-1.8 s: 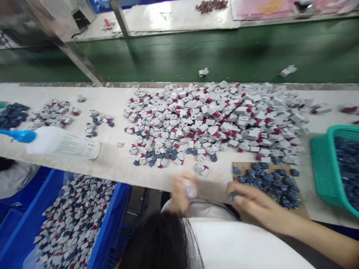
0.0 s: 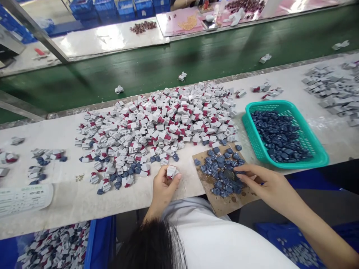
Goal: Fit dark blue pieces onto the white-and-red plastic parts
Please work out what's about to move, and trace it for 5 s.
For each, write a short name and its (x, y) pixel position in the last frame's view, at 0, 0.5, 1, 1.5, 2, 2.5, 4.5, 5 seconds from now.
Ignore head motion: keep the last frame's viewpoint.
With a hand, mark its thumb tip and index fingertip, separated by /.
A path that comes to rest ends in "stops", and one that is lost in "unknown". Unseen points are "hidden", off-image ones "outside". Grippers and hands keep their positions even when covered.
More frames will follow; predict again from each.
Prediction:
white-and-red plastic part: (172, 172) (174, 176) (188, 185) (189, 189) (191, 188) (191, 180) hidden hidden
dark blue plastic piece: (232, 173) (229, 176) (231, 173) (202, 187) (199, 187) hidden hidden hidden
left hand: (181, 173)/(175, 172) (184, 178)/(178, 175) (202, 192)/(192, 183) (207, 202)/(195, 188) (205, 196)/(195, 190) (196, 181)/(199, 182) (56, 97)/(48, 96) (92, 91)/(88, 93)
right hand: (237, 175)/(233, 171) (236, 181)/(229, 175) (233, 179)/(230, 176) (208, 189)/(206, 191) (201, 189)/(203, 195) (188, 150)/(176, 166) unknown

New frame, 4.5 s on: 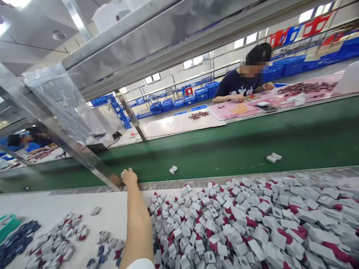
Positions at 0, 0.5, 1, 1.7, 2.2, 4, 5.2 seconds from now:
left hand: (138, 171)/(133, 169) (163, 167)/(159, 168) (211, 223)/(203, 211) unknown

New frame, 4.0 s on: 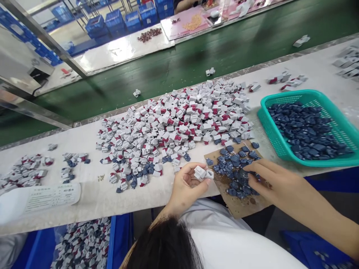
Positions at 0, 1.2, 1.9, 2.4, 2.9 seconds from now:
white-and-red plastic part: (203, 173) (204, 180) (213, 184) (197, 172) (190, 172)
dark blue plastic piece: hidden (212, 183) (208, 176) (205, 170) (196, 168)
left hand: (212, 180)/(206, 169) (214, 188)/(212, 174) (210, 178)/(214, 182) (191, 158)/(196, 167) (181, 166)/(190, 165)

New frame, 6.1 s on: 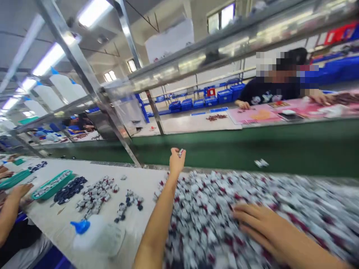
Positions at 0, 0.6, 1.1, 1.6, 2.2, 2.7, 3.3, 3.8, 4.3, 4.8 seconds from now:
white-and-red plastic part: hidden (234, 235) (241, 263) outside outside outside outside outside outside outside

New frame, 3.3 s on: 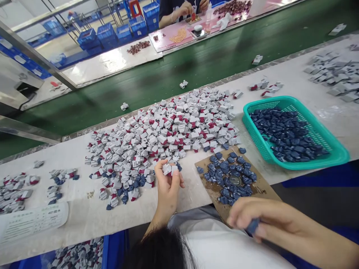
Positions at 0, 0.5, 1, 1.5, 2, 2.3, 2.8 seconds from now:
white-and-red plastic part: (169, 170) (185, 174) (195, 178) (199, 182) (199, 183) (199, 185) (200, 193)
dark blue plastic piece: (253, 226) (244, 180) (243, 178) (233, 183) (234, 181) (223, 184) (211, 191)
left hand: (176, 168)/(167, 163) (194, 175)/(188, 170) (202, 183)/(192, 168) (206, 187)/(199, 177) (206, 189)/(199, 180) (207, 192)/(199, 182) (207, 198)/(202, 189)
right hand: (253, 229)/(239, 235) (243, 182)/(240, 179) (243, 183)/(241, 177) (241, 184)/(233, 184) (241, 184)/(244, 189) (226, 186)/(227, 187) (212, 193)/(219, 199)

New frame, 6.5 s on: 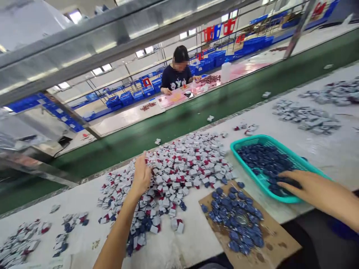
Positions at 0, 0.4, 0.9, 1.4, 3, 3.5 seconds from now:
white-and-red plastic part: (146, 159) (161, 198) (192, 209) (203, 219) outside hidden
dark blue plastic piece: hidden hidden (245, 219) (241, 218) outside hidden
left hand: (150, 165)/(149, 153) (166, 194)/(164, 196) (192, 211)/(189, 206) (204, 221)/(199, 218) outside/(118, 267) (104, 176)/(106, 171)

